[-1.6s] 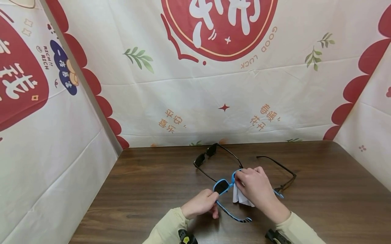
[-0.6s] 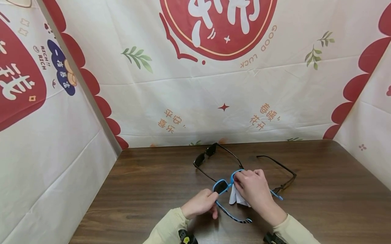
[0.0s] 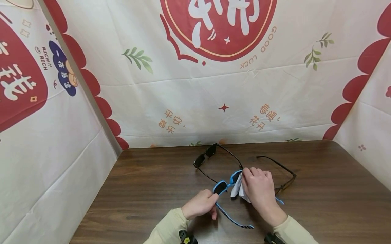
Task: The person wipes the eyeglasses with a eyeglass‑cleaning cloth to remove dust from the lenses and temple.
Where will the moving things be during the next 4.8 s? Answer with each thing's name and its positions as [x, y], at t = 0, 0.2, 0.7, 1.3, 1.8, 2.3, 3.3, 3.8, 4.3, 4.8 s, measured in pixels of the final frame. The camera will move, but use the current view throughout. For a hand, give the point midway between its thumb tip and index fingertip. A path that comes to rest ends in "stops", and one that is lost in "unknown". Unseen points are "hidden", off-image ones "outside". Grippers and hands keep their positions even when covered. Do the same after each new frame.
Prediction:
blue-framed sunglasses: [230, 185] [229, 182] [220, 178] [205, 173] [200, 171] [206, 174] [220, 180] [211, 174] [201, 167] [202, 168]
white cleaning cloth: [238, 189] [237, 186] [236, 184] [253, 173] [250, 189] [249, 194] [245, 184] [246, 188] [251, 195] [242, 193]
left hand: [221, 205] [222, 202] [214, 196] [199, 191] [195, 189] [201, 192] [210, 199] [204, 193] [198, 186] [198, 186]
right hand: [249, 176] [246, 174] [246, 172] [265, 160] [260, 176] [253, 179] [247, 170] [248, 174] [254, 181] [247, 182]

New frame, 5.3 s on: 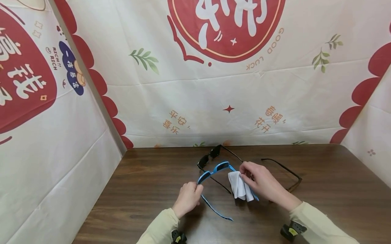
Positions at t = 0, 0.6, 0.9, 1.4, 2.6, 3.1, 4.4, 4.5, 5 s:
blue-framed sunglasses: [213, 172] [220, 175] [215, 172] [209, 165] [220, 170] [220, 171] [206, 163] [207, 164] [216, 167]
white cleaning cloth: [240, 186] [240, 185] [242, 190] [239, 194] [226, 209] [221, 202] [242, 220] [237, 218] [227, 216]
left hand: [206, 192] [212, 192] [209, 188] [206, 184] [216, 189] [219, 192] [206, 184] [207, 185] [214, 190]
right hand: [247, 175] [246, 172] [249, 179] [250, 185] [226, 196] [219, 190] [244, 209] [242, 207] [228, 201]

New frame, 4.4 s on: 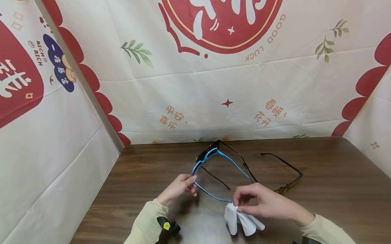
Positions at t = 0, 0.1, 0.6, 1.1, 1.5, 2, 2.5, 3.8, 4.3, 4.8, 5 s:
blue-framed sunglasses: [204, 160] [206, 161] [217, 165] [216, 167] [212, 170] [202, 169] [174, 157] [165, 155] [178, 168] [175, 167] [183, 158]
white cleaning cloth: [241, 220] [236, 218] [226, 215] [216, 205] [215, 209] [224, 218] [239, 202] [250, 196] [252, 199] stops
left hand: [204, 182] [206, 182] [212, 188] [216, 191] [213, 192] [204, 190] [182, 179] [165, 171] [176, 182] [179, 183] [187, 174]
right hand: [243, 208] [241, 207] [226, 200] [216, 192] [216, 196] [230, 207] [248, 194] [256, 185] [260, 189] stops

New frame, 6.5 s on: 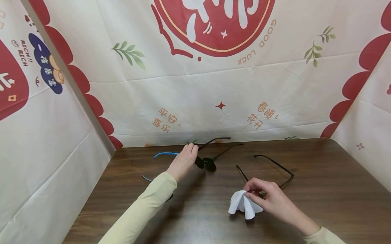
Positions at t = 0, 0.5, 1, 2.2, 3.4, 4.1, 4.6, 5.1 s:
black sunglasses: [205, 162] [209, 171] [211, 174] [225, 170] [225, 172] [226, 177] [230, 178] [224, 199]
white cleaning cloth: [244, 204] [241, 205] [235, 197] [224, 185] [228, 197] [229, 199] [221, 202] [225, 196]
left hand: [201, 155] [205, 156] [208, 159] [216, 175] [223, 184] [226, 189] [226, 194] [229, 201]
right hand: [251, 194] [248, 194] [242, 186] [230, 174] [227, 189] [229, 190] [221, 199] [226, 194]

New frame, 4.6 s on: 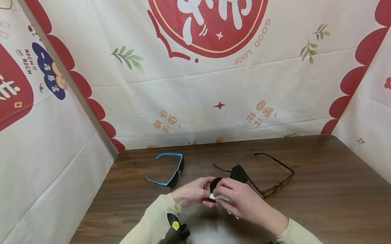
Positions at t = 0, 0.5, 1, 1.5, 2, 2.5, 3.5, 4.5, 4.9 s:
black sunglasses: [229, 176] [224, 197] [228, 190] [224, 195] [224, 195] [227, 197] [223, 195] [225, 199] [221, 196]
white cleaning cloth: [221, 200] [224, 194] [239, 205] [246, 193] [238, 201] [238, 196] [242, 204] [241, 192] [238, 205]
left hand: [226, 193] [229, 199] [224, 197] [220, 200] [220, 200] [222, 202] [219, 201] [220, 205] [217, 201]
right hand: [221, 197] [225, 191] [236, 196] [250, 182] [241, 193] [239, 188] [243, 193] [242, 185] [239, 196]

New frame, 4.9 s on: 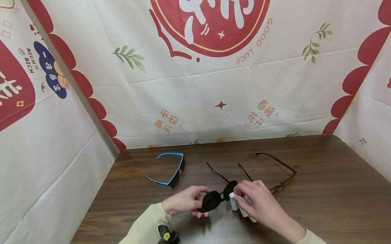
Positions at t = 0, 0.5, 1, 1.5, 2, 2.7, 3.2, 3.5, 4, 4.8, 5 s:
black sunglasses: [222, 196] [220, 193] [218, 186] [220, 183] [220, 181] [205, 178] [203, 177] [202, 181] [213, 184] [226, 182] [227, 183]
white cleaning cloth: [239, 205] [235, 203] [233, 205] [234, 206] [233, 210] [229, 211] [230, 212] [229, 213] stops
left hand: [218, 201] [212, 191] [206, 182] [207, 178] [205, 177] [205, 174] [200, 172] [199, 169] [199, 175] [207, 179] [209, 178]
right hand: [240, 196] [235, 193] [233, 195] [235, 196] [233, 198] [229, 200] stops

